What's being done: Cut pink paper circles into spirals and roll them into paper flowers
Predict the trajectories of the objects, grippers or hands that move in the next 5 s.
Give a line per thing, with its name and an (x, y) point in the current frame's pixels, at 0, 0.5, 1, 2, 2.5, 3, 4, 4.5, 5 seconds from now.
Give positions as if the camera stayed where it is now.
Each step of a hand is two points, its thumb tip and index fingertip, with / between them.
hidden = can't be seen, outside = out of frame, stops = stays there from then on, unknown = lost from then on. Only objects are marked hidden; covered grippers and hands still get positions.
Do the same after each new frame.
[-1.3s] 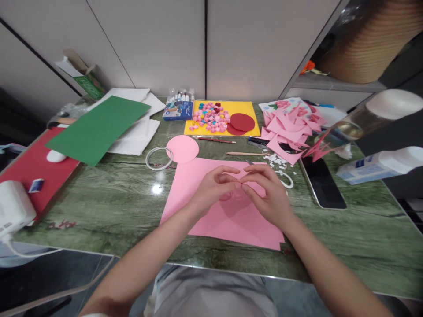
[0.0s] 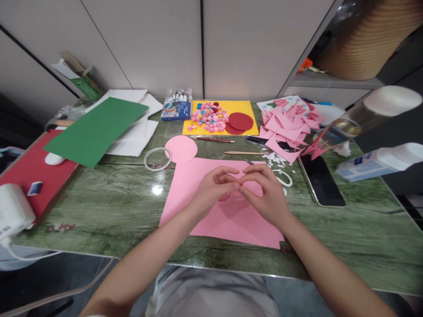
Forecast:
left hand: (239, 186)/(238, 174) (241, 185)/(239, 174) (245, 191)/(244, 179) (240, 184)/(237, 173) (244, 188)/(241, 177) (242, 186)/(239, 175) (246, 192)/(243, 179) (243, 186)/(238, 174) (242, 186)/(238, 173)
right hand: (242, 187)/(240, 184) (243, 184)/(237, 181) (242, 187)/(248, 190) (243, 184)/(234, 179) (242, 186)/(247, 187) (242, 187)/(242, 186) (240, 187)/(246, 189) (243, 186)/(242, 185) (244, 183)/(238, 180)

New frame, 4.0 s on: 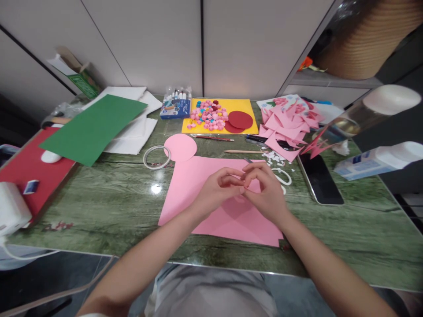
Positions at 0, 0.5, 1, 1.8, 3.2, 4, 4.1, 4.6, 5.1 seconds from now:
right hand: (240, 185)/(246, 187) (243, 185)/(242, 183) (244, 181)/(237, 178) (243, 186)/(242, 184) (241, 186)/(241, 184) (241, 186)/(246, 188) (241, 185)/(245, 187) (243, 184)/(230, 178) (240, 184)/(244, 186)

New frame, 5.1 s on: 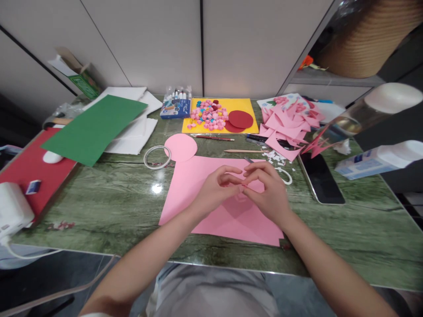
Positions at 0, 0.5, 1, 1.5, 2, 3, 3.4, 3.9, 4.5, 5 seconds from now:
right hand: (240, 184)/(244, 186) (244, 184)/(240, 181) (243, 184)/(238, 182) (241, 186)/(245, 188) (242, 185)/(232, 181) (241, 188)/(233, 182) (243, 183)/(237, 180) (242, 184)/(242, 181) (244, 183)/(235, 179) (242, 185)/(244, 186)

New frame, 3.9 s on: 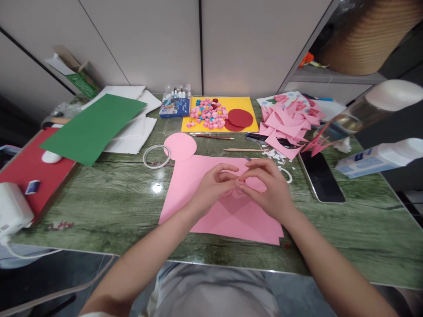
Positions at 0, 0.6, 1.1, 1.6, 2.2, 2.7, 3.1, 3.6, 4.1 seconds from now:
right hand: (242, 183)/(242, 180) (244, 182)/(234, 178) (242, 184)/(244, 185) (242, 184)/(234, 180) (241, 184)/(240, 184) (242, 185)/(232, 183) (242, 182)/(245, 183) (243, 183)/(235, 179) (241, 183)/(244, 184)

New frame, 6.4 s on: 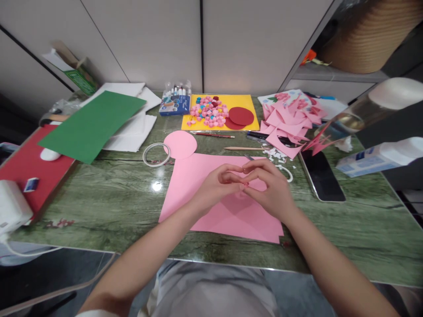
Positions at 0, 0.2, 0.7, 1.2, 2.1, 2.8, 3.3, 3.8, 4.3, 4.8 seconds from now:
right hand: (242, 184)/(243, 184) (240, 186)/(247, 187) (242, 185)/(236, 181) (242, 182)/(242, 182) (243, 181)/(243, 179) (242, 183)/(238, 178) (242, 182)/(241, 182) (242, 184)/(236, 179) (241, 182)/(237, 181) (242, 182)/(244, 181)

